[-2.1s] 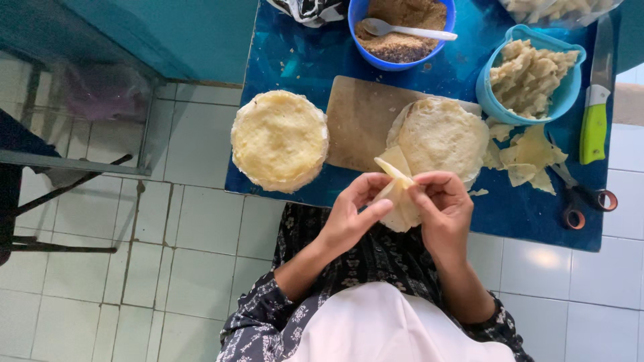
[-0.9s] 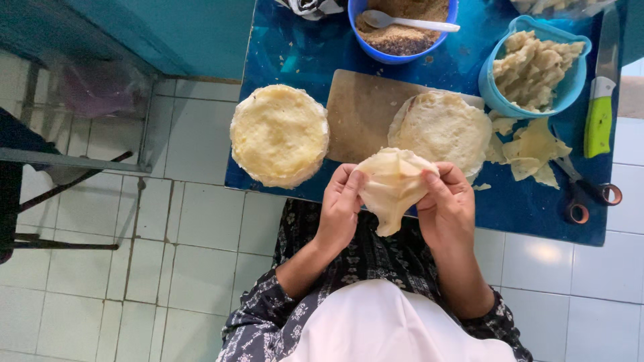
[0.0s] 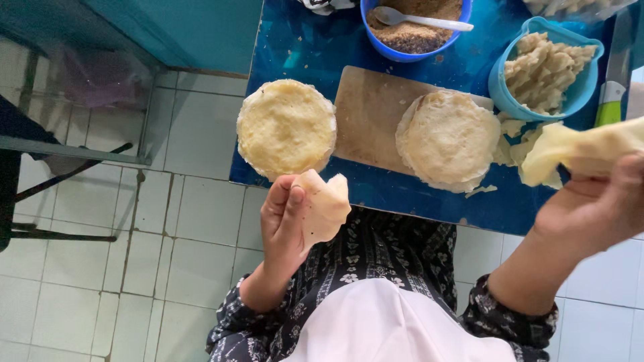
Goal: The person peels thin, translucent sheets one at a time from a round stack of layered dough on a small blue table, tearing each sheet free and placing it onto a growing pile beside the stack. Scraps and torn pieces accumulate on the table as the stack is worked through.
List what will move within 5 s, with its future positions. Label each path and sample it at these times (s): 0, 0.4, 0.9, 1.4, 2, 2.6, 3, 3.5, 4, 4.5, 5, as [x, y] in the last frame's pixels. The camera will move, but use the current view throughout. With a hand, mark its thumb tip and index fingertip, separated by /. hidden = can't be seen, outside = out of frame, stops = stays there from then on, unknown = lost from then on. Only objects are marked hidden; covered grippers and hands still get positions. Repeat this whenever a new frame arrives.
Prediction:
thin round dough sheet: [322, 206] [301, 221] [303, 231] [250, 156] [248, 139] [264, 124] [264, 124] [264, 124] hidden hidden hidden
thin round dough sheet: [584, 149] [454, 130] [454, 130] [454, 130] [454, 130] [448, 127] [446, 154] [359, 166] [285, 129] [282, 137] [292, 127]
left hand: [298, 191]/[311, 184] [315, 187]/[326, 185] [332, 243]/[350, 212] [258, 137]/[269, 112] [253, 152]/[259, 140] [307, 198]/[305, 190] [442, 158]/[446, 110] [349, 143]/[349, 132] [265, 156]/[272, 146] [241, 116]/[238, 103] [257, 99]/[255, 94]
right hand: [618, 171]/[629, 154] [389, 182]/[386, 149] [373, 210]/[376, 190] [333, 132]/[316, 124] [333, 156]/[315, 149] [429, 160]/[436, 151] [484, 143]/[478, 139] [388, 131]/[377, 118] [331, 142]/[318, 136] [336, 95]/[326, 90] [324, 92]/[319, 84]

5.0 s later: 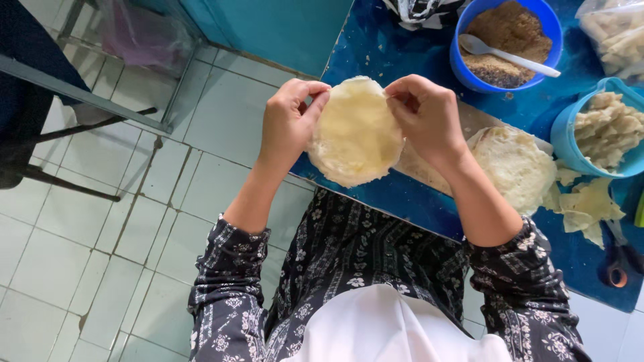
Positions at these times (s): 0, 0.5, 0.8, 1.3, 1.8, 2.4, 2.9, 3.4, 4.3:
thin round dough sheet: hidden hidden [490, 169] [501, 193] [449, 175] [437, 172] [440, 170] [443, 183] [432, 203]
left hand: [325, 97]/[325, 91] [335, 151]/[334, 141] [443, 183]/[448, 168] [471, 192]/[481, 171] [447, 179]/[456, 168] [420, 190]/[429, 186] [428, 203]/[432, 199] [437, 212]/[440, 204] [430, 206]/[431, 202]
right hand: [389, 103]/[387, 95] [467, 185]/[481, 178] [488, 182]/[489, 178] [535, 176]/[528, 170] [495, 177]/[489, 166] [455, 199]/[464, 193] [442, 210]/[454, 197] [457, 206]/[454, 199] [450, 206]/[449, 200]

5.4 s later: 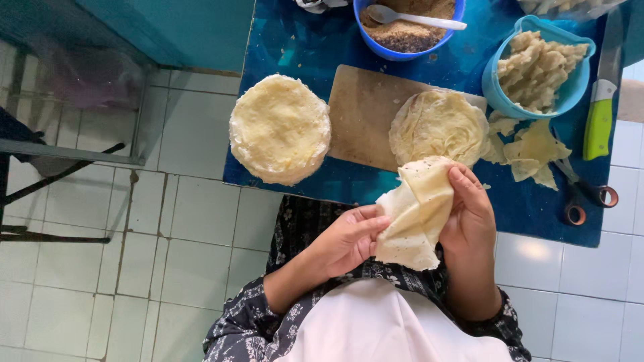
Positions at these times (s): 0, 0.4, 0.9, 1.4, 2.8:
thin round dough sheet: [408, 226] [303, 192] [290, 181] [269, 150] [278, 130]
thin round dough sheet: [433, 191] [453, 146] [443, 128] [443, 128] [433, 132]
left hand: [384, 213]/[395, 208] [290, 199]/[300, 177] [299, 164]/[292, 153] [257, 139]/[259, 98] [382, 176]/[384, 170]
right hand: [458, 170]/[446, 162] [496, 104]/[486, 99] [318, 162]/[300, 128] [294, 115]/[280, 89] [422, 161]/[430, 151]

